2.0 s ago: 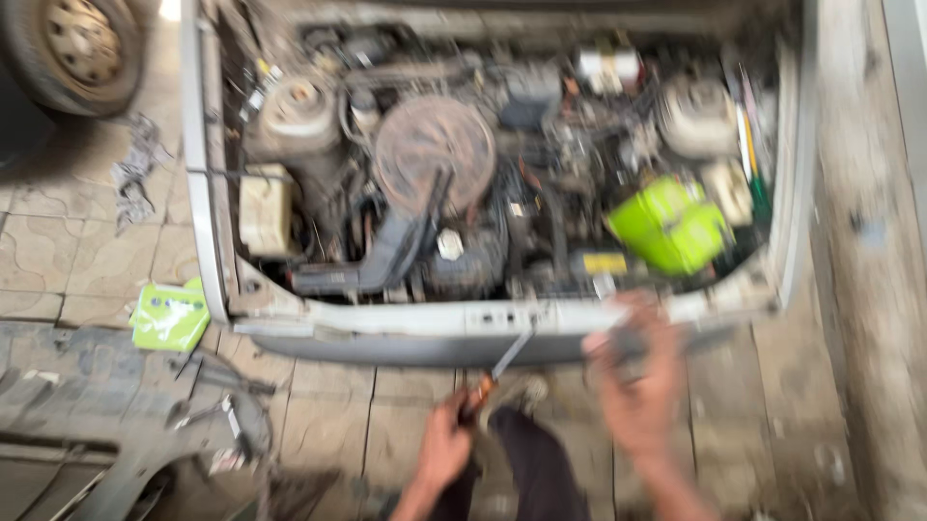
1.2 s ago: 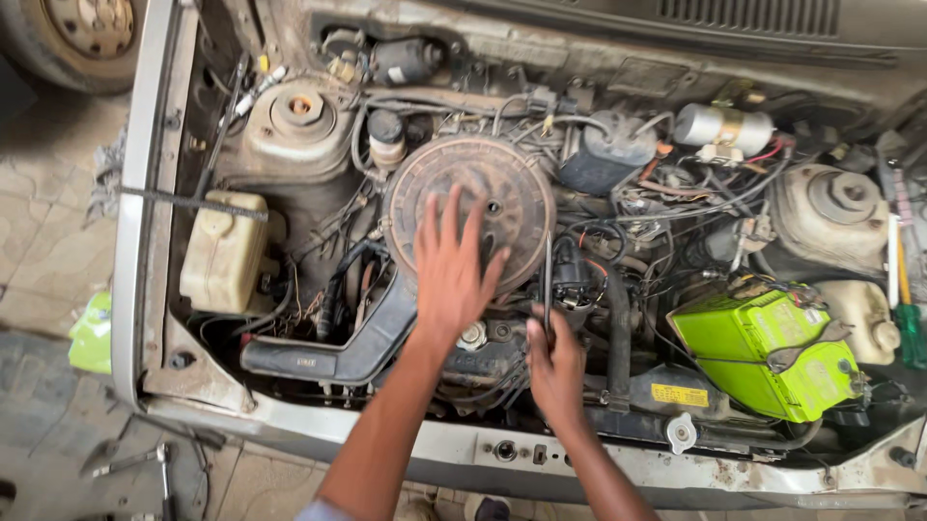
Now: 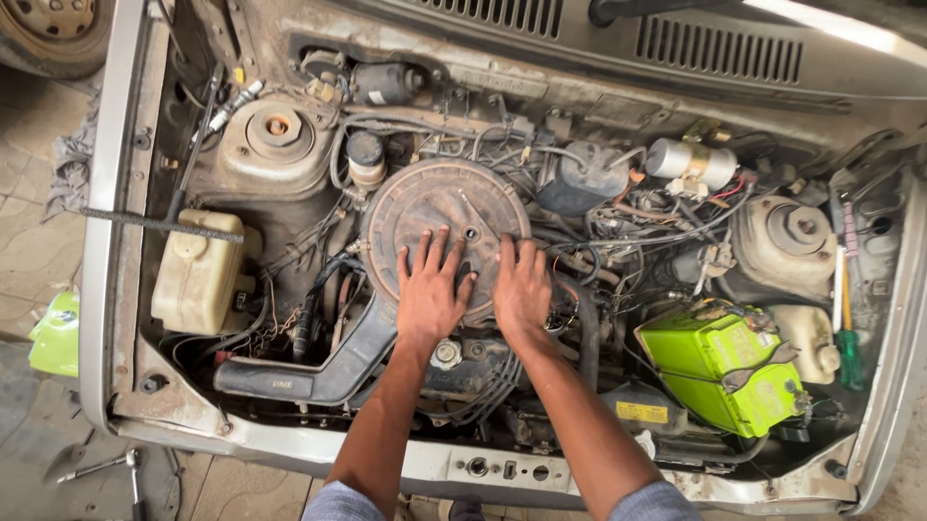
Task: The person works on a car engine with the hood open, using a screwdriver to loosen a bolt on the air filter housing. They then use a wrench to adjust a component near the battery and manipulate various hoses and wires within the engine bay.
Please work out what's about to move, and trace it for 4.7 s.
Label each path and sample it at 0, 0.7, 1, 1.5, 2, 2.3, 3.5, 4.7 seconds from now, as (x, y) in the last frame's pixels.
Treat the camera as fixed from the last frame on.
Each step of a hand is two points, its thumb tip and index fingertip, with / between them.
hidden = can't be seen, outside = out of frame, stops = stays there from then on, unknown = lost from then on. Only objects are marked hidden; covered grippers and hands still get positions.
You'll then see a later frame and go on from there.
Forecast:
orange-handled screwdriver: (501, 243) (502, 246) (505, 239) (507, 238) (507, 239) (484, 228) (457, 185) (452, 179)
left hand: (471, 275)/(459, 237) (471, 277)/(459, 239) (471, 274)/(460, 236) (471, 270)/(460, 233) (456, 260)/(452, 235) (446, 254)/(450, 235) (439, 262)/(432, 218) (440, 265)/(431, 219)
right hand: (500, 259)/(505, 234) (502, 258)/(507, 238) (503, 255)/(510, 236) (504, 252)/(513, 235) (502, 253)/(512, 236) (481, 251)/(495, 208) (450, 207)/(463, 181) (464, 176)/(441, 183)

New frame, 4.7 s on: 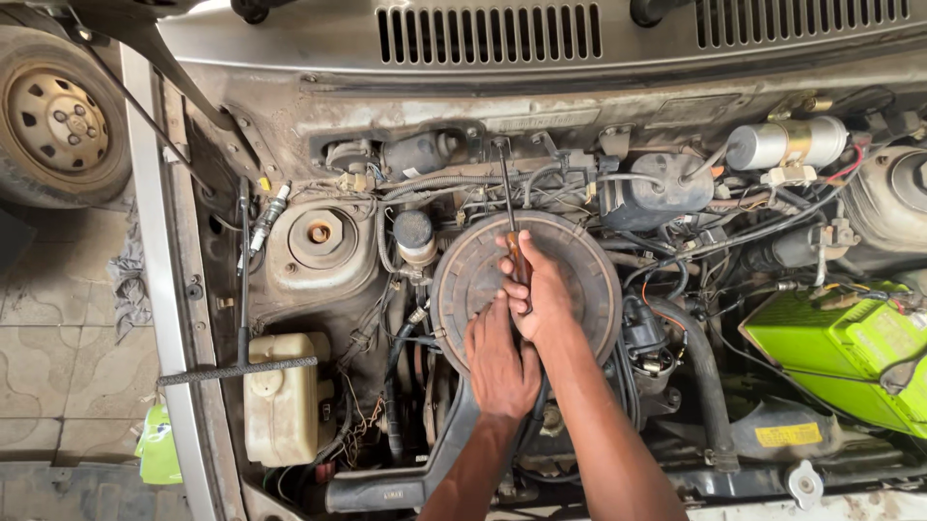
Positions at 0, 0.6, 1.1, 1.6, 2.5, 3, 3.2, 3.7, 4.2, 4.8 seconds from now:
orange-handled screwdriver: (513, 236) (514, 231) (516, 229) (506, 227) (560, 307) (565, 314) (561, 304) (555, 308) (550, 317) (548, 302)
left hand: (526, 340)/(503, 291) (534, 339)/(507, 292) (549, 338)/(492, 291) (536, 328)/(489, 288) (524, 328)/(509, 291) (517, 339)/(510, 316) (584, 390)/(588, 371) (585, 350)/(588, 329) (574, 350)/(587, 345) (614, 413)/(623, 406)
right hand: (527, 231)/(501, 241) (511, 234)/(506, 249) (533, 252)/(521, 231) (499, 242)/(496, 241) (554, 330)/(560, 312) (557, 334)/(560, 319) (553, 328)/(558, 311) (542, 320)/(547, 306) (541, 333)/(550, 317) (542, 321)/(552, 301)

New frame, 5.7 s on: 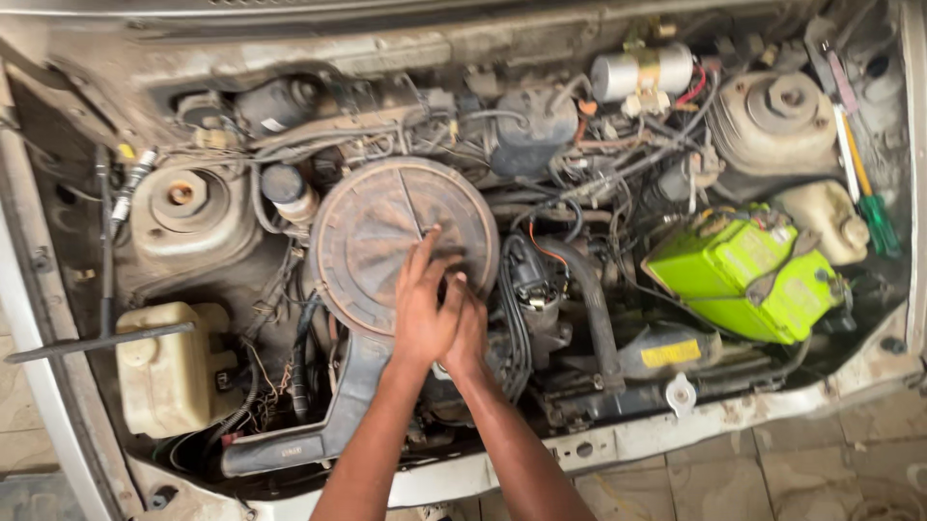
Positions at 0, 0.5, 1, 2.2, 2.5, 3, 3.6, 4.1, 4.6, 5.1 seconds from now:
orange-handled screwdriver: (423, 239) (419, 235) (414, 237) (728, 283) (743, 203) (737, 147) (720, 149) (736, 143) (738, 136) (738, 133)
left hand: (457, 282)/(457, 260) (460, 276)/(462, 259) (459, 278)/(463, 259) (605, 304)/(605, 293) (598, 310)/(599, 301) stops
right hand: (420, 302)/(437, 275) (423, 301)/(440, 277) (420, 305)/(434, 279) (727, 301)/(733, 287) (741, 219)/(746, 205) (736, 163)/(741, 150) (741, 162)/(717, 156) (734, 157)/(739, 145) (755, 145)/(733, 140) (733, 149)/(751, 124)

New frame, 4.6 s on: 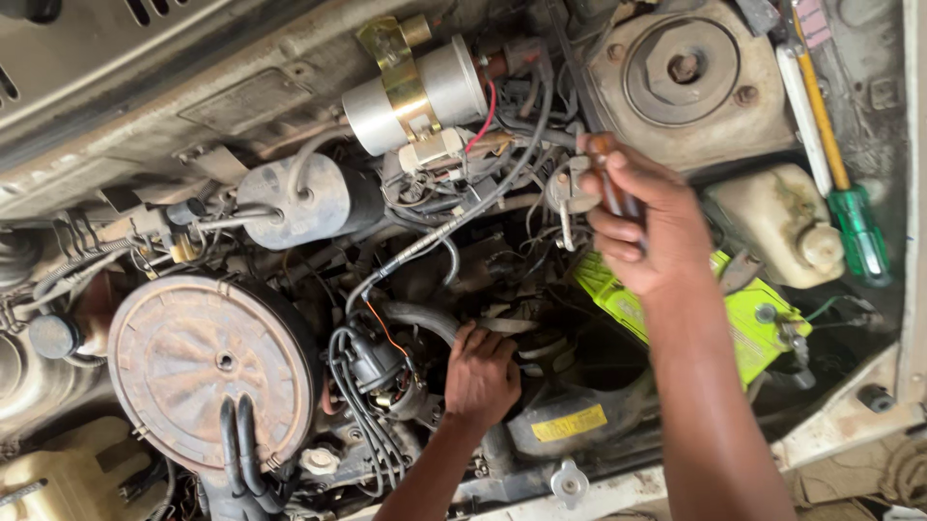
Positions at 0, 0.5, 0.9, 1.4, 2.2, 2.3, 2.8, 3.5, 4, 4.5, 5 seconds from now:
orange-handled screwdriver: (595, 137) (598, 129) (604, 142) (591, 145) (602, 137) (608, 134) (586, 142) (595, 289) (553, 350) (515, 303) (489, 259)
left hand: (507, 357)/(511, 346) (509, 359)/(511, 348) (506, 360)/(509, 350) (508, 360)/(512, 349) (504, 359)/(509, 349) (504, 359)/(508, 350) (505, 359)/(509, 350) (506, 358)/(512, 348) (512, 355)/(516, 342) (523, 359)/(518, 338) (522, 357)/(516, 322)
right hand: (621, 153)/(593, 143) (596, 158)/(616, 108) (613, 183)/(617, 148) (598, 181)/(597, 166) (616, 188)/(643, 169) (610, 190)/(643, 169) (606, 183)/(596, 175) (611, 326)/(604, 312) (564, 387)/(558, 355) (520, 347)/(526, 311) (494, 305)/(501, 273)

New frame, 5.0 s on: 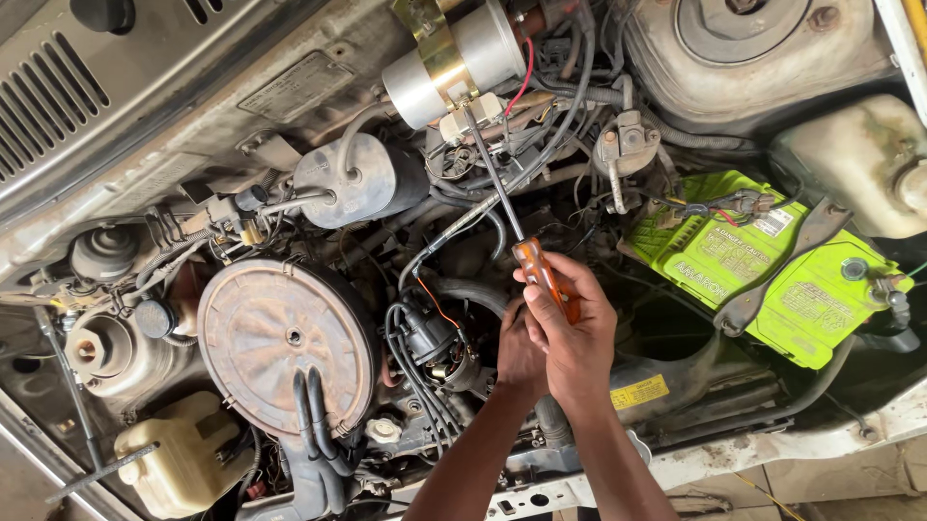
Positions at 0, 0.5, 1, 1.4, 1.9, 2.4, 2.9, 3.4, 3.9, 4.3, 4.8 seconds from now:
orange-handled screwdriver: (524, 245) (524, 246) (522, 243) (519, 248) (520, 249) (522, 266) (514, 272) (516, 272) (544, 261) (540, 261) (546, 256)
right hand: (532, 290)/(537, 257) (537, 283)/(539, 255) (548, 264)/(524, 253) (537, 279)/(530, 243) (531, 284)/(527, 249) (518, 296)/(538, 250) (514, 303)/(533, 260) (516, 305)/(537, 262) (536, 295)/(562, 254) stops

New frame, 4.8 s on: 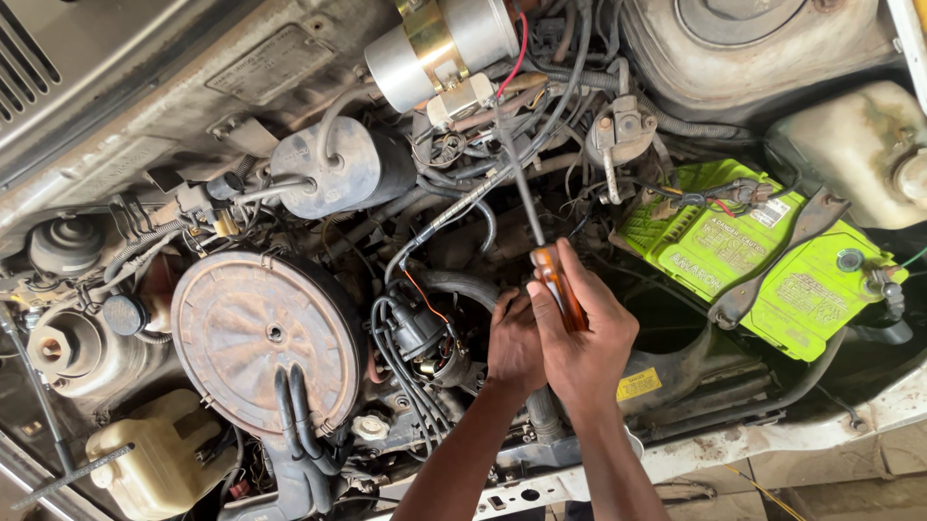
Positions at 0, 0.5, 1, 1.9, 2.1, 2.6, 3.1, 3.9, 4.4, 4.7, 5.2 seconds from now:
orange-handled screwdriver: (543, 249) (578, 234) (570, 157) (578, 147) (573, 162) (551, 292) (569, 343) (685, 336) (671, 335) stops
right hand: (534, 288)/(561, 243) (561, 271)/(593, 228) (558, 200)/(587, 149) (570, 185)/(596, 137) (571, 198)/(596, 152) (553, 320)/(567, 285) (572, 371)/(584, 341) (702, 358)/(711, 351) (688, 357)/(694, 351) stops

